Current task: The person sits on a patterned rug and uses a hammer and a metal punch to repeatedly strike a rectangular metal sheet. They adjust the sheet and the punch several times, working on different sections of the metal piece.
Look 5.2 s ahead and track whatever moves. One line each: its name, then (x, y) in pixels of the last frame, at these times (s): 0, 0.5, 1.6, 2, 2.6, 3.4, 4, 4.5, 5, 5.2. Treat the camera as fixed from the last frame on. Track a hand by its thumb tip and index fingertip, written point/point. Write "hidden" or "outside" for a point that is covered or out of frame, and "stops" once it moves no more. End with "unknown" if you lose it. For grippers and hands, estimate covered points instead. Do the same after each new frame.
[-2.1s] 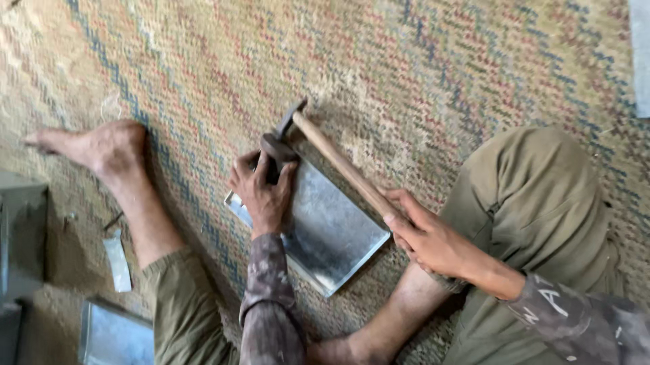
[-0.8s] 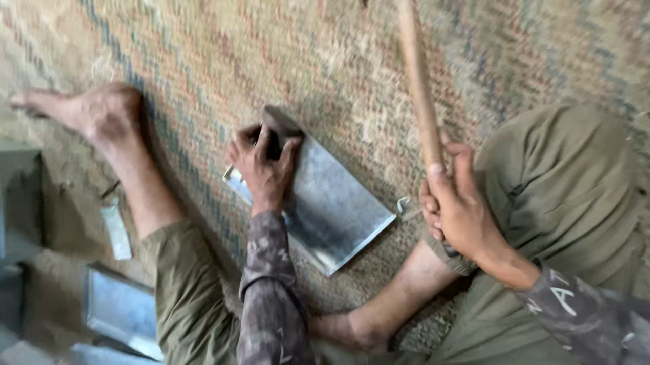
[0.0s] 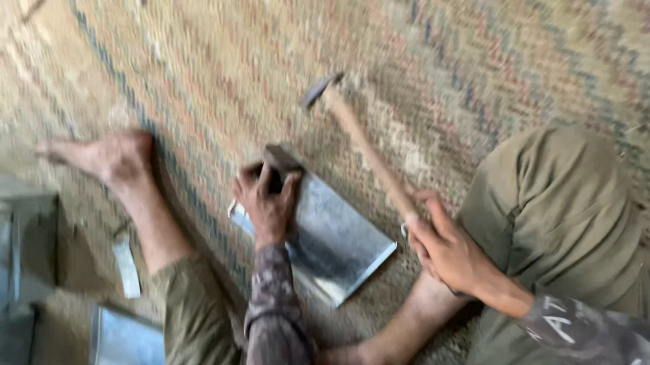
wooden-handled hammer: (375, 162) (356, 172) (363, 166) (356, 192) (372, 209) (416, 184) (393, 223) (397, 224) (427, 214) (405, 229)
dark wedge-shaped metal punch: (279, 169) (278, 170) (277, 171) (276, 172) (290, 181) (299, 196) (304, 197) (311, 201) stops
left hand: (40, 111)/(62, 94) (62, 103)/(76, 102) (76, 110)/(72, 109) (59, 101)/(49, 98) (64, 104)/(44, 94) (72, 104)/(4, 70) (102, 101)/(37, 63) (135, 114)/(82, 87) (284, 175)/(252, 155) (325, 204)/(296, 182)
right hand: (405, 227)/(400, 210) (394, 223)/(387, 205) (394, 222)/(387, 200) (396, 233)/(387, 211) (418, 244)/(413, 224) (441, 249)/(434, 226) (431, 278)/(431, 253) (447, 272)/(442, 252) (454, 281)/(445, 260) (446, 284)/(440, 258)

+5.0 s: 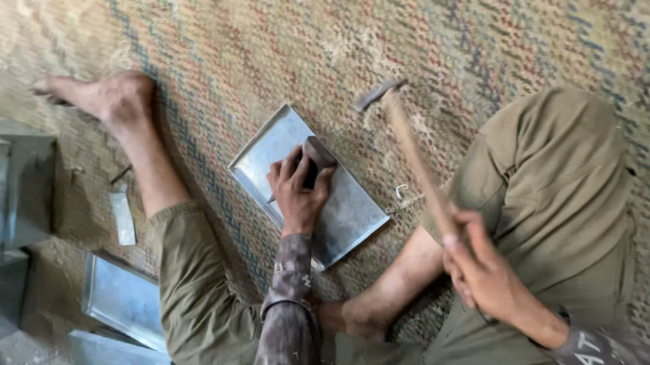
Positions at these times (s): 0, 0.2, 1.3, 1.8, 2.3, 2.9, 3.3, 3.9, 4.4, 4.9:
wooden-handled hammer: (425, 180) (402, 195) (408, 210) (435, 141) (387, 193) (413, 166) (436, 171) (396, 198) (455, 169) (407, 206)
dark wedge-shaped metal punch: (314, 163) (313, 160) (320, 168) (299, 140) (301, 150) (308, 155) (312, 163) (314, 164) (324, 177) (326, 177)
rectangular metal sheet with folded edges: (308, 188) (308, 188) (308, 187) (284, 154) (282, 157) (282, 157) (281, 156) (281, 154) stops
left hand: (287, 133)/(257, 109) (326, 165)/(298, 141) (332, 178)/(315, 156) (312, 148)/(295, 128) (317, 159)/(301, 140) (321, 166)/(305, 146) (326, 173)/(309, 154) (325, 173)/(309, 154) (353, 200)/(321, 165) (348, 199)/(323, 167)
right hand: (444, 245)/(438, 226) (436, 248)/(432, 226) (438, 270)/(438, 248) (439, 205)/(434, 184) (424, 237)/(421, 217) (447, 221)/(442, 198) (448, 240)/(446, 223) (425, 256)/(421, 233) (452, 248)/(449, 227) (450, 261)/(445, 247)

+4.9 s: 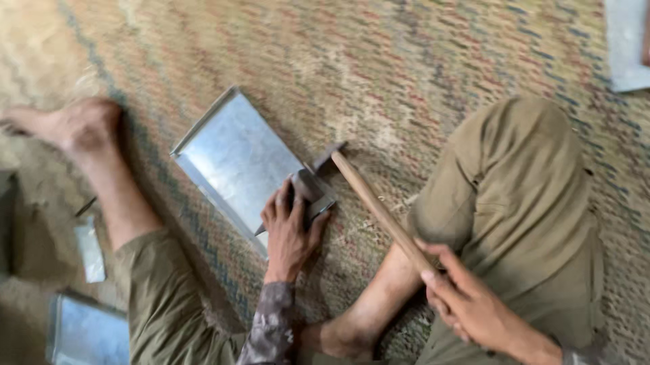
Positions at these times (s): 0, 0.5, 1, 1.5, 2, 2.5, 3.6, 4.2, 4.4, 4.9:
wooden-handled hammer: (385, 218) (419, 207) (401, 220) (394, 246) (418, 227) (425, 215) (409, 225) (403, 224) (417, 185) (402, 140)
dark wedge-shaped metal punch: (303, 195) (301, 198) (303, 202) (301, 202) (299, 182) (294, 157) (297, 148) (283, 153) (285, 151) (281, 156)
rectangular metal sheet with folded edges: (253, 172) (249, 173) (248, 173) (246, 173) (242, 180) (244, 181) (284, 197) (284, 199) (284, 205) (281, 209)
left hand: (326, 215)/(300, 185) (320, 213)/(301, 192) (319, 215)/(304, 195) (313, 216)/(304, 194) (292, 186)/(275, 166) (208, 166)/(181, 158) (277, 138)/(272, 118) (151, 131)/(93, 100) (81, 124)/(11, 103) (85, 121)/(20, 100)
right hand: (430, 271)/(425, 256) (435, 277)/(429, 264) (441, 295)/(433, 273) (443, 312)/(436, 295) (443, 291)/(436, 264) (451, 276)/(448, 243) (429, 283)/(425, 251) (430, 289)/(425, 259) (454, 249)/(447, 214) (423, 201)/(419, 178)

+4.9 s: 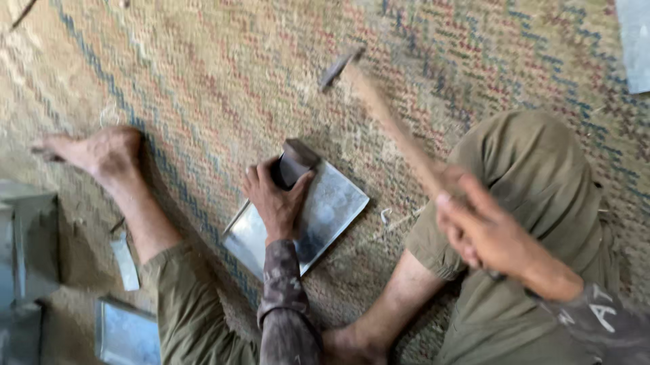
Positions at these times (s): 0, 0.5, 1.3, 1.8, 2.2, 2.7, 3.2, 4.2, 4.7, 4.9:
wooden-handled hammer: (408, 147) (381, 183) (384, 195) (391, 199) (393, 196) (395, 194) (425, 163) (422, 202) (410, 218) (410, 224)
dark wedge-shaped metal punch: (294, 163) (293, 164) (287, 165) (306, 153) (308, 163) (311, 169) (314, 171) (323, 181) stops
left hand: (112, 145)/(55, 131) (119, 146)/(67, 136) (124, 161)/(77, 154) (155, 160)/(116, 160) (116, 128)/(135, 97) (37, 112)/(84, 91) (26, 122)/(73, 100) (59, 112)/(87, 93) (337, 189)/(321, 171) (329, 197)/(313, 179)
right hand: (432, 208)/(428, 183) (413, 216)/(407, 194) (426, 227)/(421, 202) (386, 199)/(373, 177) (300, 178)/(278, 147) (446, 230)/(436, 207) (443, 226)/(435, 200) (447, 252)/(439, 225) (444, 268)/(435, 250) (443, 263)/(428, 243)

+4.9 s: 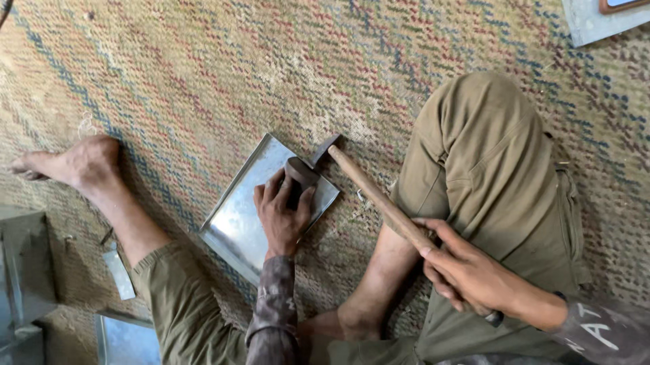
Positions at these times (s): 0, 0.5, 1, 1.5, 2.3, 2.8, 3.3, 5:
wooden-handled hammer: (389, 209) (404, 206) (397, 222) (409, 160) (401, 187) (411, 176) (411, 177) (343, 181)
dark wedge-shaped metal punch: (298, 179) (312, 191) (312, 193) (299, 174) (298, 174) (267, 155) (262, 153) (268, 167)
rectangular metal sheet with folded edges: (268, 210) (268, 209) (266, 209) (251, 189) (245, 187) (241, 212) (229, 209) (297, 224)
left hand: (308, 192)/(289, 175) (322, 201)/(305, 184) (329, 204)/(307, 183) (315, 189)/(292, 167) (311, 187)/(291, 170) (108, 114)/(56, 99) outside (95, 154)/(60, 161)
right hand: (425, 245)/(410, 226) (434, 245)/(426, 232) (432, 258)/(423, 248) (430, 223)/(422, 214) (426, 233)/(417, 225) (435, 223)/(424, 212) (435, 220)/(428, 213) (374, 213)/(368, 191)

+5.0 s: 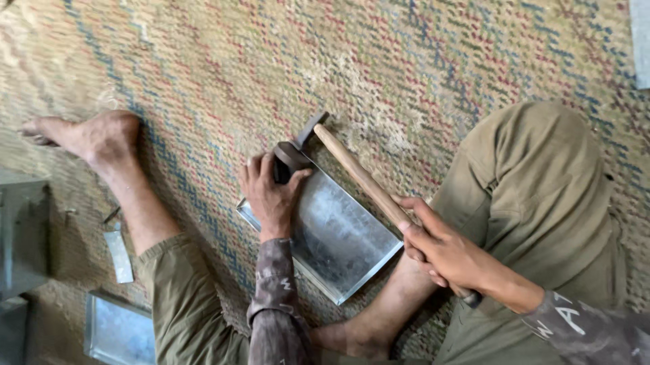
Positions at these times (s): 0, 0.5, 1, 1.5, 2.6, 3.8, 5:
wooden-handled hammer: (373, 191) (377, 174) (393, 154) (373, 190) (366, 188) (375, 196) (388, 206)
dark wedge-shaped metal punch: (287, 163) (286, 164) (281, 167) (279, 168) (280, 169) (281, 170) (291, 179)
left hand: (116, 129)/(80, 130) (21, 100)/(45, 80) (11, 110)/(47, 98) (43, 71)/outside (96, 94)/(38, 116) (18, 110)/(50, 108) (34, 120)/(68, 112)
right hand: (403, 227)/(396, 203) (416, 198)/(415, 189) (412, 208)/(403, 190) (400, 226)/(394, 207) (406, 221)/(400, 192) (414, 232)/(405, 210) (428, 249)/(419, 228)

